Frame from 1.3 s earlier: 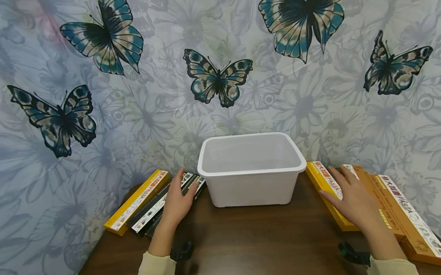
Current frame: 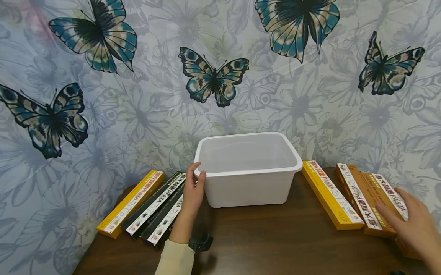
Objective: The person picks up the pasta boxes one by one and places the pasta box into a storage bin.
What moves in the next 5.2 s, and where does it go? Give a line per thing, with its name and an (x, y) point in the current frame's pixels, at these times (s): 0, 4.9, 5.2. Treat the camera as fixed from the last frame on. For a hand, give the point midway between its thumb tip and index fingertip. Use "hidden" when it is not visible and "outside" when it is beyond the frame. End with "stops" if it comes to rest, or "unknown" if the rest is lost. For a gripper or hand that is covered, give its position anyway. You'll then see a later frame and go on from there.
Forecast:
brown pasta box: (398, 210) hidden (338, 148)
left hand: (201, 168) (204, 175) (204, 176)

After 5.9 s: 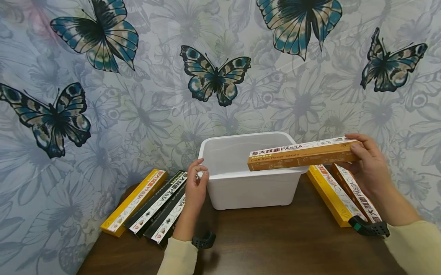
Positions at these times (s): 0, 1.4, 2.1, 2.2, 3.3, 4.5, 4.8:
brown pasta box: (303, 154) (279, 164) hidden hidden hidden hidden hidden
right hand: (350, 140) (298, 154) (292, 160) (293, 158) (307, 167) (370, 190) (375, 197)

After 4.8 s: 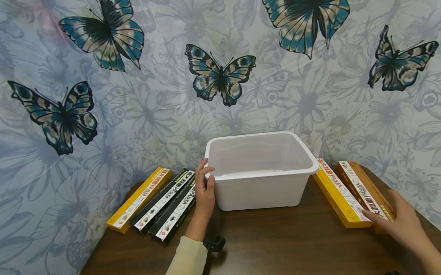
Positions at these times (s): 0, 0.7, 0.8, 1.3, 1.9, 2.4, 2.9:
brown pasta box: (369, 196) (370, 196) (370, 196) (371, 194) (373, 193) (377, 192) (379, 192)
right hand: (382, 198) (388, 213) (389, 214) (391, 216) (405, 222) (413, 216) (412, 209)

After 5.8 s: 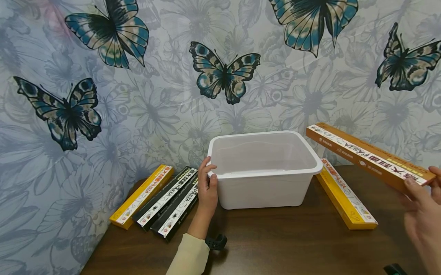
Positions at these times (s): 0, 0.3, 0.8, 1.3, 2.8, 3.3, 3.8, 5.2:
brown pasta box: (368, 156) (354, 153) (334, 155) (321, 152) (291, 160) (282, 159) (271, 160) (255, 170)
right hand: (418, 172) (408, 167) (386, 164) (371, 155) (317, 145) (308, 144) (296, 143) (308, 140)

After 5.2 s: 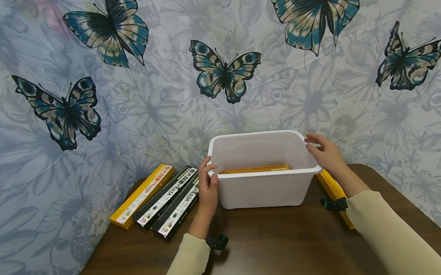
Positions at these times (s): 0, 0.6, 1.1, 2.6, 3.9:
yellow pasta box: (336, 192) (336, 192) (336, 192) (343, 191) (350, 188)
right hand: (308, 139) (322, 155) (344, 175) (355, 208) (370, 202)

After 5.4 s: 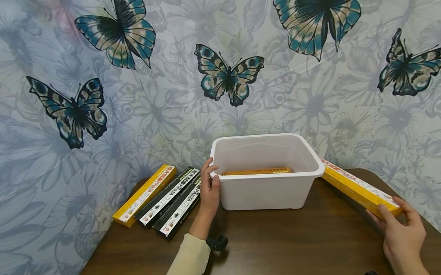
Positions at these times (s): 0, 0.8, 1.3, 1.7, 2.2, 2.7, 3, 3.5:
yellow pasta box: (358, 188) (364, 155) (346, 149) (321, 159) (309, 157) (294, 160) (286, 163) (277, 167)
right hand: (389, 202) (409, 169) (399, 158) (374, 159) (360, 154) (336, 148) (323, 148) (310, 153)

